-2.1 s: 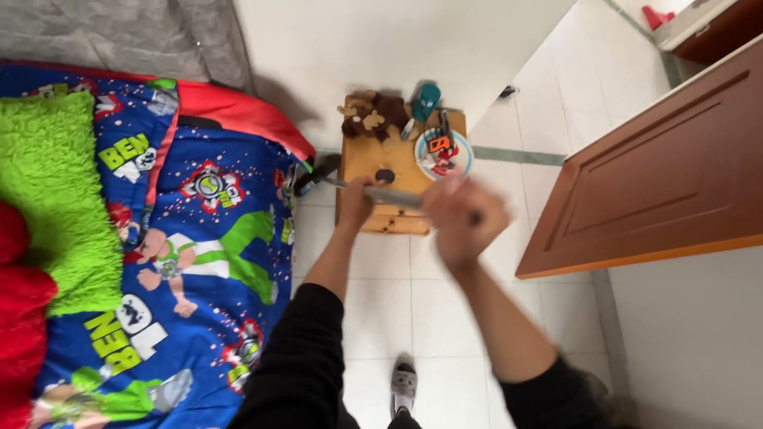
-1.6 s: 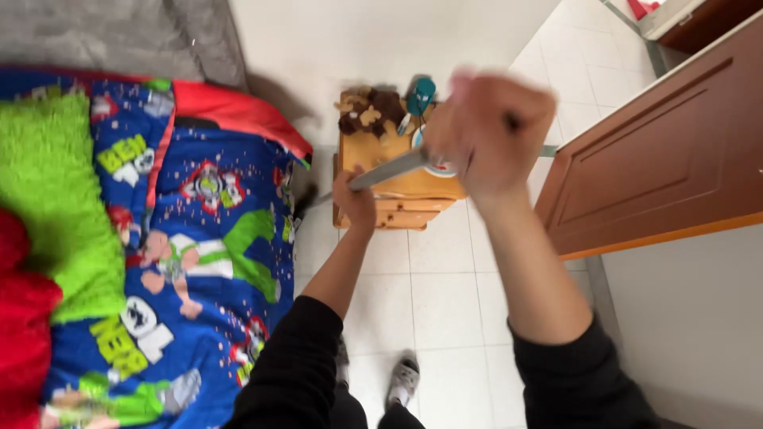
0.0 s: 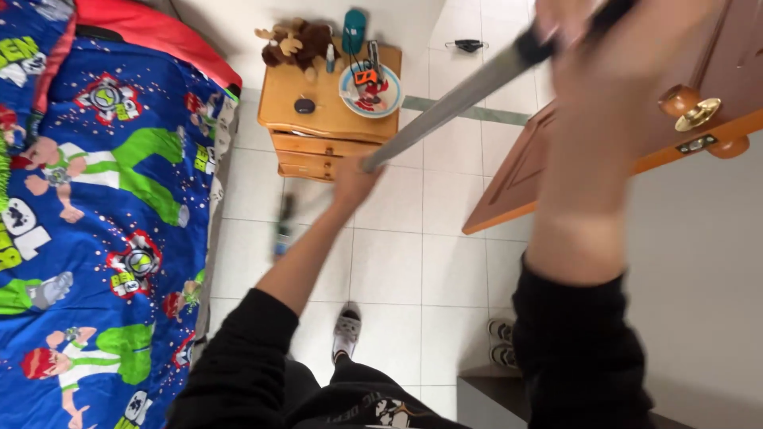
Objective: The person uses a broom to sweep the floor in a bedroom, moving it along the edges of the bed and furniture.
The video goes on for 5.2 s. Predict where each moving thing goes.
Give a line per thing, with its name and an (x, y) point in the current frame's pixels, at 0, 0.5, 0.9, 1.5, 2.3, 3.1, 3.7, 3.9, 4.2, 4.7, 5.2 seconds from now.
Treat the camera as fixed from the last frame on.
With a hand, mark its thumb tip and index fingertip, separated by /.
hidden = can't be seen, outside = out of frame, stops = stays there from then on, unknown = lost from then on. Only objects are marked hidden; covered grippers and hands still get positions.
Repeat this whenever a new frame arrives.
broom with metal handle: (370, 163) (445, 202) (418, 250) (337, 264) (258, 194) (228, 243) (232, 235) (238, 243) (276, 252) (360, 246) (406, 230)
left hand: (384, 168)/(374, 171) (457, 211)/(450, 209) (437, 267)/(432, 263) (399, 299)/(399, 296) (311, 244)/(309, 231) (249, 280)/(237, 274) (263, 263)/(255, 251) (271, 254)/(264, 239) (298, 256)/(290, 257) (377, 249)/(374, 250) (416, 238)/(413, 237)

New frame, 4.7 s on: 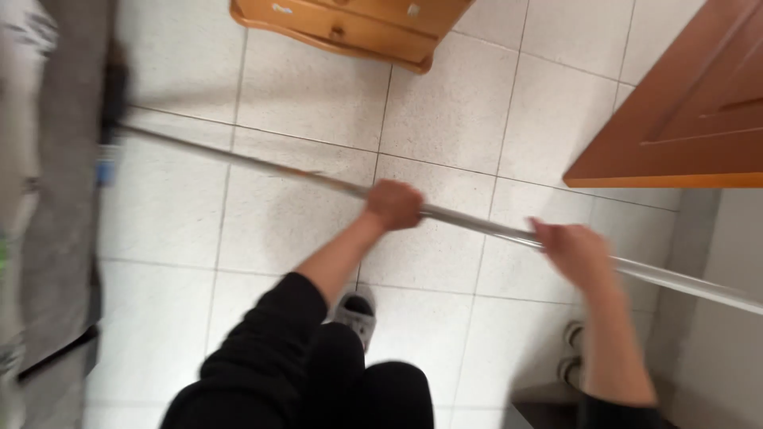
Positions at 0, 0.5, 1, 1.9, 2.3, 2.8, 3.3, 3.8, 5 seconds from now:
broom with metal handle: (381, 200) (581, 222) hidden hidden hidden hidden hidden hidden hidden
left hand: (414, 210)/(408, 211) (556, 227)/(545, 221) outside outside outside outside outside unknown
right hand: (534, 225)/(553, 256) outside unknown

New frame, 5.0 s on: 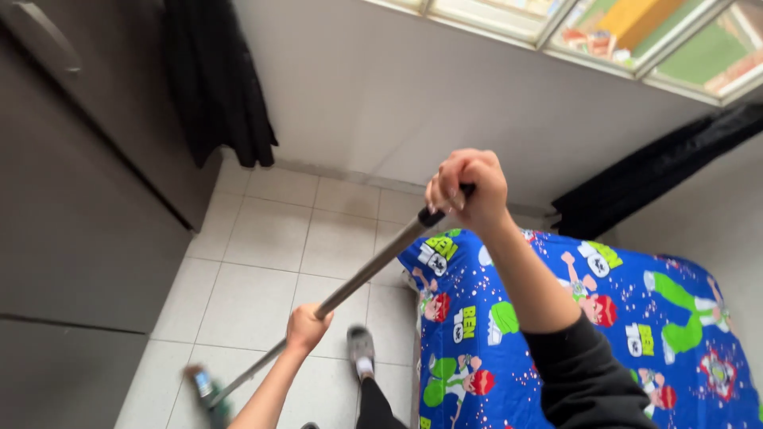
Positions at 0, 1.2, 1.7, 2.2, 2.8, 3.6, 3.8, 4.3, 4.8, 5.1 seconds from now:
broom with metal handle: (320, 312) (278, 162) (173, 43) (189, 15) (229, 165) (339, 83) (283, 163) (193, 260) (98, 366) (59, 382)
left hand: (337, 301)/(331, 302) (288, 196)/(285, 202) (215, 92)/(215, 101) (224, 69)/(224, 81) (243, 206)/(241, 213) (344, 126)/(339, 137) (295, 196)/(294, 205) (225, 253)/(227, 263) (152, 331)/(153, 334) (124, 355)/(120, 351)
right hand: (473, 155)/(469, 181) outside/(343, 0) outside outside (274, 6)/(277, 21) outside outside (218, 80)/(232, 119) (74, 180)/(91, 209) outside

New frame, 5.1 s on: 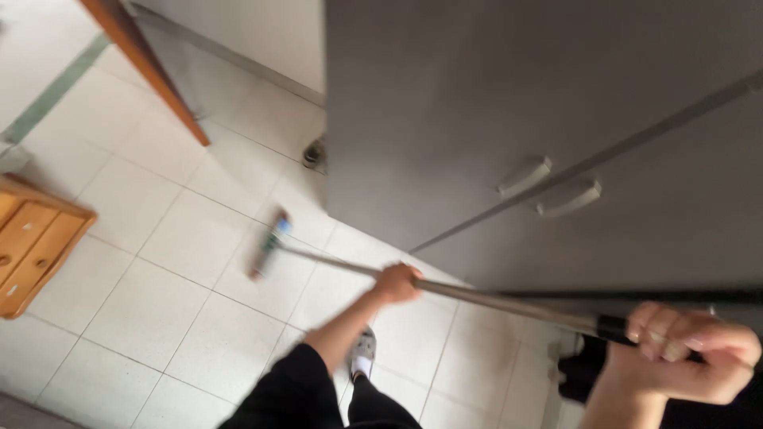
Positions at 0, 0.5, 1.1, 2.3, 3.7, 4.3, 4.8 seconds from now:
broom with metal handle: (411, 282) (268, 204) (214, 97) outside outside (195, 2) (151, 11)
left hand: (407, 288)/(410, 283) (300, 203)/(284, 203) (285, 127)/(271, 147) outside (257, 50)/(259, 48) (276, 81)/(263, 91) (244, 94)/(238, 89)
right hand: (691, 330)/(657, 337) (438, 202)/(415, 219) outside outside outside outside outside

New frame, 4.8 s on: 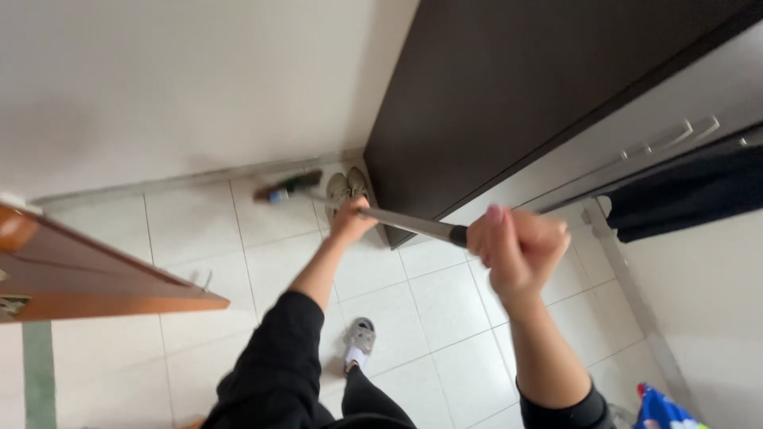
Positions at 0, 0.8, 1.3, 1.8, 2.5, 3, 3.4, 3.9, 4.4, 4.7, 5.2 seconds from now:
broom with metal handle: (361, 211) (394, 263) (412, 305) (440, 295) (408, 159) (339, 116) (410, 131) (431, 188) (402, 196) (440, 291) (378, 334)
gray sneaker: (337, 193) (337, 193) (337, 193) (337, 193) (348, 177) (257, 137) (235, 207) stops
gray sneaker: (358, 185) (358, 185) (358, 185) (358, 185) (365, 167) (282, 129) (266, 197) stops
left hand: (381, 213)/(370, 213) (419, 250)/(417, 246) (426, 279)/(411, 286) (459, 311)/(436, 312) (423, 168)/(401, 176) (366, 145)/(350, 156) (423, 174)/(407, 173) (436, 223)/(423, 219) (406, 213)/(398, 210) (446, 282)/(426, 284) (390, 291)/(377, 300)
right hand: (504, 204)/(498, 255) (580, 248)/(552, 277) outside/(725, 291) unknown

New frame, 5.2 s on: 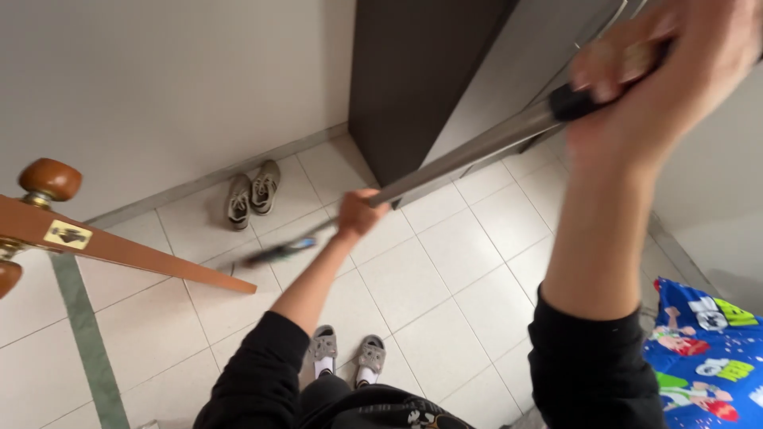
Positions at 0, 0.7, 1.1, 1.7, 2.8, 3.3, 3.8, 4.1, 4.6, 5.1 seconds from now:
broom with metal handle: (372, 200) (252, 183) (310, 170) (408, 146) (400, 189) (408, 161) (410, 181) (429, 198) (367, 192) (311, 169)
brown wooden door: (95, 244) (95, 244) (95, 244) (95, 244) (95, 244) (95, 244) (95, 244) (95, 244) (95, 244) (19, 197)
gray sneaker: (238, 200) (238, 200) (230, 171) (323, 151) (340, 184) (343, 163) (330, 154) (321, 159) stops
gray sneaker: (265, 186) (265, 186) (250, 158) (344, 136) (361, 168) (365, 155) (356, 147) (348, 151) stops
left hand: (385, 199)/(376, 210) (269, 185)/(262, 191) (334, 180)/(326, 188) (426, 161)/(418, 168) (419, 193)/(403, 206) (421, 170)/(407, 178) (417, 184)/(406, 195) (441, 202)/(426, 215) (377, 196)/(368, 196) (161, 204)/(94, 207)
right hand: outside/(661, 67) (379, 96)/(389, 102) (426, 117)/(442, 104) (581, 130)/(609, 102) outside/(523, 2) (492, 80)/(530, 69) (483, 155)/(510, 155) (526, 66)/(568, 55) (441, 149)/(426, 149) outside

